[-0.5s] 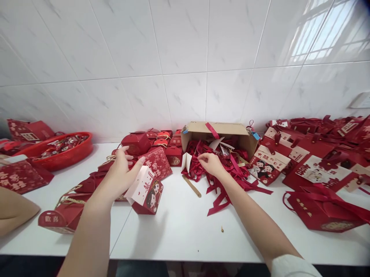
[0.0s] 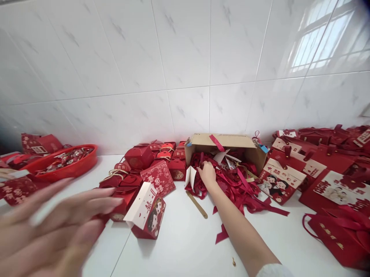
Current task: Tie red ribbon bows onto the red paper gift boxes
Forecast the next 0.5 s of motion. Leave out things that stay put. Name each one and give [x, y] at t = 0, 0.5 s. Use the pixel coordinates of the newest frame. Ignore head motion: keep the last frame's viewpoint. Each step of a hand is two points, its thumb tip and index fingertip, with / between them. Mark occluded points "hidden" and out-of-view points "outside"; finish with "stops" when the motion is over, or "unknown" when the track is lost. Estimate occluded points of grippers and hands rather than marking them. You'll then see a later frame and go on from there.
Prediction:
right hand: [198, 167]/[201, 164] [207, 156]/[205, 155]

